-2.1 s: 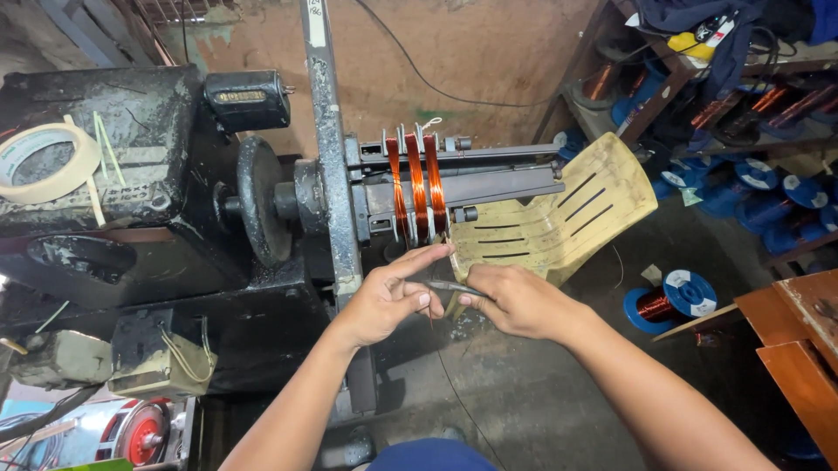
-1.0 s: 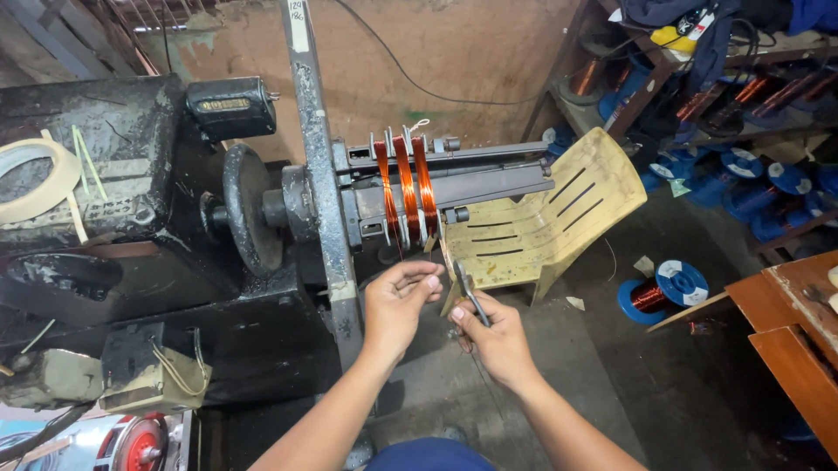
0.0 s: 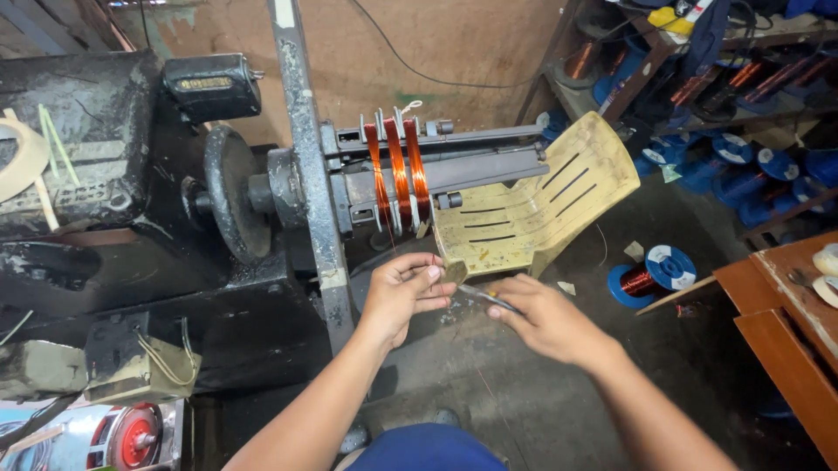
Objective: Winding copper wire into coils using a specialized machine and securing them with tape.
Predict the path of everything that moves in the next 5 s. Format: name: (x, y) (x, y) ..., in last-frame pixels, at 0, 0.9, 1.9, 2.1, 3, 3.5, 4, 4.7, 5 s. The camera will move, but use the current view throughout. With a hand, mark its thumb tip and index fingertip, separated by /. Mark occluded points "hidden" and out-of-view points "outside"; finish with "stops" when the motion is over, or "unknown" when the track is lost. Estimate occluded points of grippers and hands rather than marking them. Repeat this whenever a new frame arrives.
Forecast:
yellow-handled cutting pliers: (487, 298) (475, 309) (96, 121) (92, 136) stops
short piece of copper wire: (424, 271) (449, 264) (390, 368) hidden hidden hidden hidden (198, 392) (186, 377)
left hand: (438, 270)/(441, 261) (446, 281)/(454, 277) (397, 319)/(395, 318) (375, 320)/(373, 317) (250, 423)/(275, 409) unknown
right hand: (486, 307)/(492, 313) (483, 324)/(507, 320) (85, 152)/(110, 129) (78, 174)/(85, 141) unknown

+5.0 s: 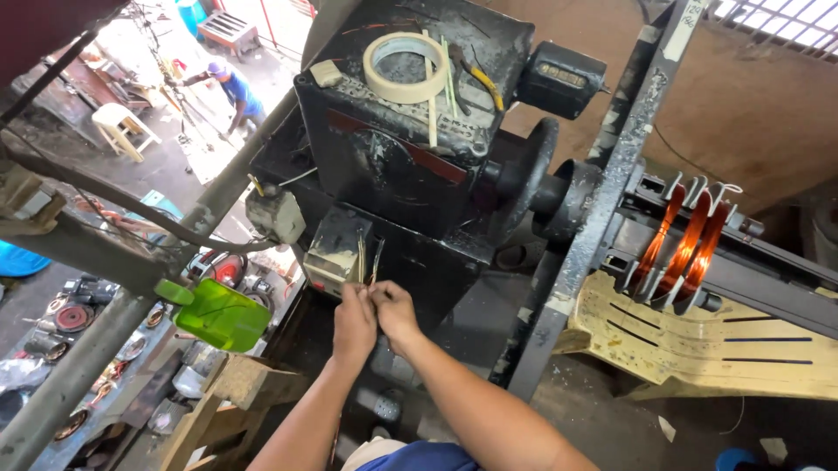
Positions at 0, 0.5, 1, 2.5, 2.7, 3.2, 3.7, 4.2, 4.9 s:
left hand: (363, 291)/(364, 292) (341, 290)/(343, 280) (354, 295)/(356, 299) (683, 306)/(688, 311) (712, 290)/(707, 277) (724, 274)/(725, 248) (719, 262)/(726, 264) (717, 263)/(729, 278) (717, 261)/(722, 264)
right hand: (374, 288)/(365, 288) (379, 265)/(375, 265) (362, 296)/(367, 294) (765, 294)/(743, 286) (756, 269)/(741, 257) (742, 247)/(727, 246) (711, 243)/(697, 245) (723, 248)/(716, 251) (743, 251)/(731, 250)

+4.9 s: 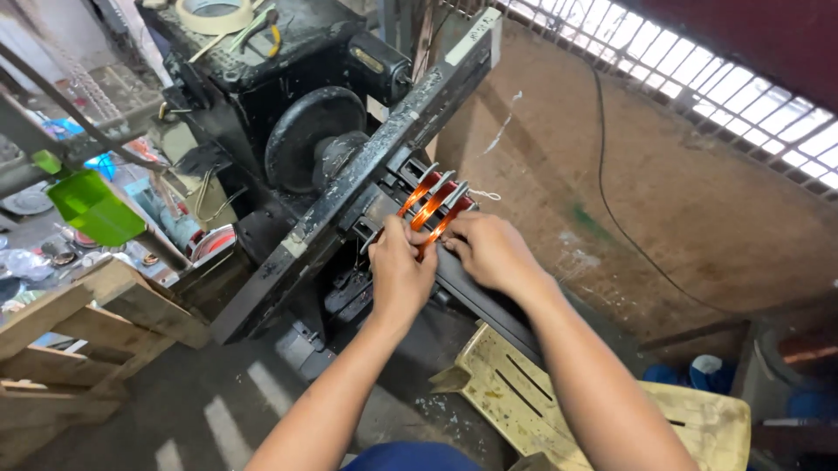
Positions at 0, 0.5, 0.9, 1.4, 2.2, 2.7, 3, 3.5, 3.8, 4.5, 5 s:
left hand: (430, 248)/(411, 241) (426, 246)/(420, 246) (427, 243)/(424, 244) (428, 246)/(426, 247) (427, 246)/(416, 248) (427, 248)/(412, 247) (427, 248)/(411, 244) (438, 259)/(414, 246) (439, 274)/(427, 254) (413, 236)/(406, 235) (413, 236)/(412, 221)
right hand: (449, 242)/(445, 241) (434, 219)/(449, 213) (454, 243)/(454, 230) (450, 247)/(449, 234) (432, 223)/(436, 222) (444, 244)/(430, 228) (437, 233)/(438, 233) (436, 238)/(432, 220) (421, 236)/(418, 231) (430, 235)/(434, 241) (415, 215)/(418, 236)

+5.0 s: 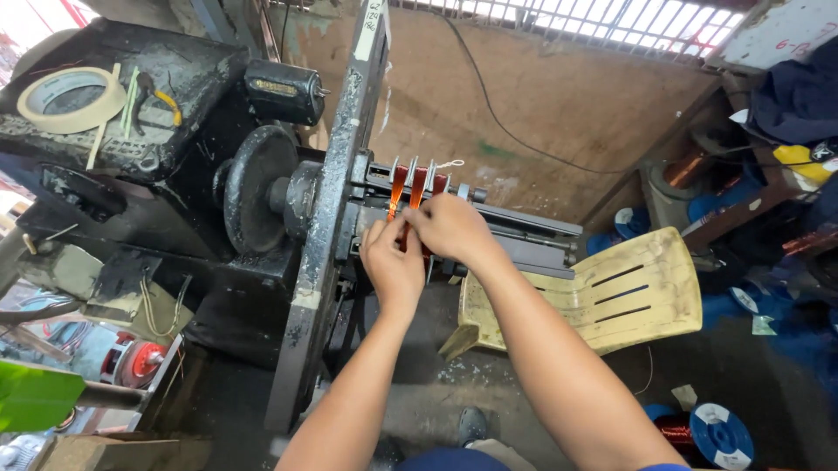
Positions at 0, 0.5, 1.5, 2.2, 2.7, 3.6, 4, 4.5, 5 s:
copper coils on slotted former bar: (415, 199) (415, 199) (415, 199) (415, 199) (415, 199) (419, 207) (426, 216) (421, 206) (421, 206)
winding machine rotating crossbar: (330, 207) (330, 207) (330, 207) (330, 207) (330, 207) (317, 198) (322, 181) stops
left hand: (414, 232)/(409, 219) (416, 227)/(409, 218) (411, 224)/(408, 219) (417, 228)/(409, 225) (422, 235)/(416, 232) (353, 301)/(324, 293) (473, 203)/(457, 164) (464, 152)/(465, 138) (475, 190)/(471, 181)
right hand: (412, 212)/(420, 229) (421, 220)/(421, 218) (438, 198)/(445, 190) (417, 218)/(423, 210) (420, 225)/(410, 210) (486, 217)/(498, 234) (512, 190)/(523, 203) (598, 265)/(604, 263) (484, 187)/(466, 198)

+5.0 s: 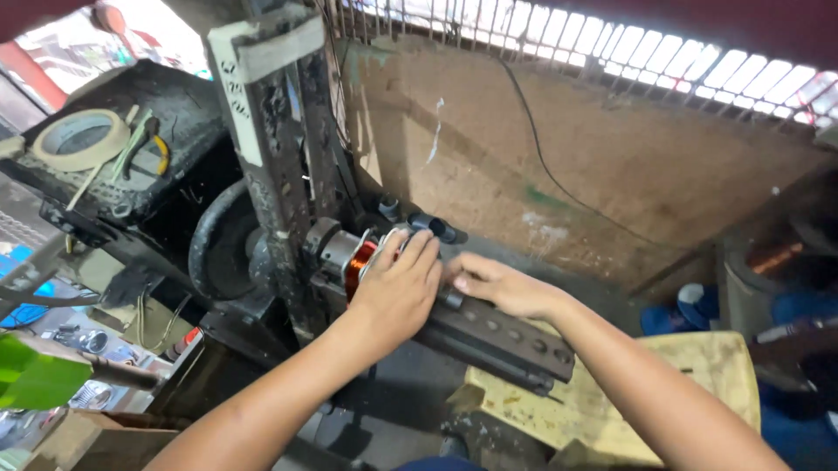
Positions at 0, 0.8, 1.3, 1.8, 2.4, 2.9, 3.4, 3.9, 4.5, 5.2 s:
left hand: (434, 280)/(434, 267) (406, 270)/(412, 282) (412, 274)/(416, 268) (401, 269)/(406, 268) (398, 268)/(401, 267) (398, 274)/(402, 274) (396, 271)/(401, 271) (390, 267)/(391, 269) (392, 348)/(328, 294) (409, 309)/(351, 314)

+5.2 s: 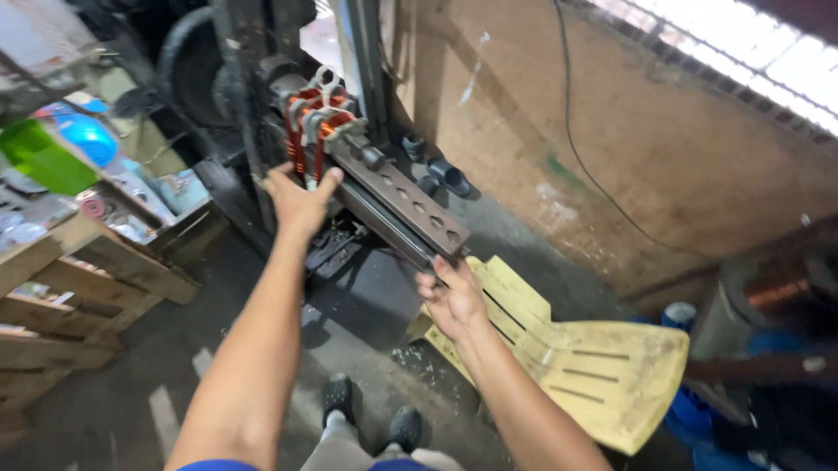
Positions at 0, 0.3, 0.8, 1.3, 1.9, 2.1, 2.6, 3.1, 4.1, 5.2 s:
copper coils on slotted former bar: (318, 131) (318, 131) (323, 130) (330, 154) (458, 261) (530, 324) (553, 329) (536, 316) (575, 323) (540, 336)
metal former bar with grooved spacers: hidden hidden hidden (385, 242) (485, 339) (551, 397) (571, 407) (557, 390) (403, 269) (330, 210)
left hand: (340, 176)/(291, 167) (343, 176)/(288, 155) (351, 139)/(287, 108) (353, 234)/(364, 231) (464, 316)/(488, 305) (539, 371)/(550, 358) (613, 398)/(602, 389) (591, 394)/(585, 390) (396, 262)/(422, 256) (524, 354)/(511, 373)
right hand: (437, 261)/(441, 254) (439, 266)/(455, 239) (456, 256)/(442, 239) (379, 211)/(397, 150) (483, 311)/(501, 273) (556, 375)/(570, 335) (563, 389)/(591, 362) (547, 372)/(574, 352) (595, 365)/(608, 355) (564, 371)/(574, 352)

